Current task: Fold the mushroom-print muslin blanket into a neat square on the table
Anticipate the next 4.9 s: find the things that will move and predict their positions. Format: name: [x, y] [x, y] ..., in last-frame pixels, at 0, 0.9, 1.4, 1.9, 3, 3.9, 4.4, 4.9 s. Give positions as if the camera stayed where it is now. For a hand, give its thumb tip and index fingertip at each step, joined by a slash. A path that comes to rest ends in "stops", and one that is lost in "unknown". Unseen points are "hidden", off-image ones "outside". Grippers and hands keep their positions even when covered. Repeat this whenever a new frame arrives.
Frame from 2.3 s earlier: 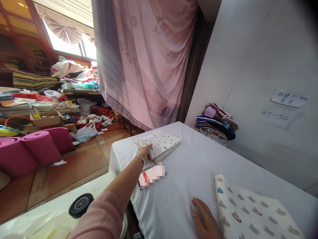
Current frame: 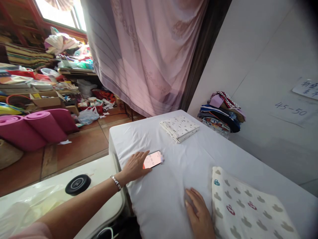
mushroom-print muslin blanket: [250, 208] [250, 208] [250, 208] [250, 221] outside outside outside [259, 214]
smartphone: [152, 160] [138, 131] [135, 133] stops
left hand: [149, 169]/[150, 152] [138, 135]/[134, 125] [173, 171]/[175, 156] [219, 204]/[211, 190] [217, 202]/[214, 196] [221, 226]/[240, 234] outside [214, 196]/[219, 199]

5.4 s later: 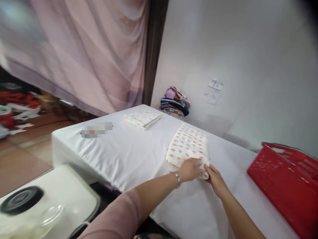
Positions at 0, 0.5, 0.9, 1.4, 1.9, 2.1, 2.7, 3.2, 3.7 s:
mushroom-print muslin blanket: [189, 146] [188, 147] [184, 152] [183, 154] [186, 157] [186, 155] [183, 150] [192, 153] [185, 156]
left hand: [204, 172]/[200, 162] [198, 161]/[196, 162] [148, 140]/[151, 140] [153, 147]/[153, 150] [154, 148]/[156, 151] [153, 147]/[155, 151] [152, 146]/[153, 151] [135, 151]/[134, 156] [145, 151]/[146, 145]

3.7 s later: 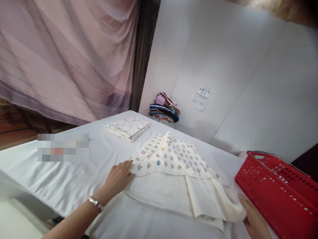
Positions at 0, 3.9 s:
mushroom-print muslin blanket: [179, 174] [197, 132]
left hand: [132, 172]/[133, 164] [188, 96]/[184, 89]

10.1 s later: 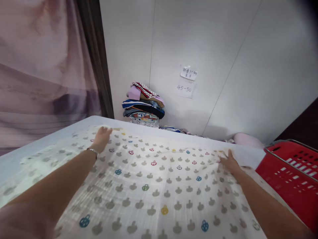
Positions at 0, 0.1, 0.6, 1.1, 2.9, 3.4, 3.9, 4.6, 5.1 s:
mushroom-print muslin blanket: [157, 186] [156, 185] [160, 183] [160, 177] [128, 209] [123, 215] outside [117, 215] [118, 227]

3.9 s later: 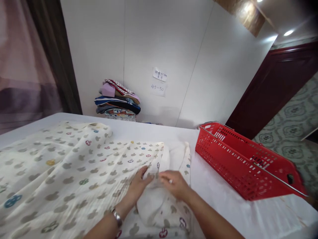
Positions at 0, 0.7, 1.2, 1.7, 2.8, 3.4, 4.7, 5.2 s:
mushroom-print muslin blanket: [102, 183] [103, 178] [107, 181] [94, 181] [95, 191] [95, 189] [94, 187] [92, 189]
left hand: [152, 175]/[149, 166] [163, 168]/[162, 171] [135, 170]/[131, 163] [127, 169]/[127, 165] [143, 193]/[135, 178] [140, 190]/[134, 172] [140, 196]/[136, 176] [142, 191]/[138, 175]

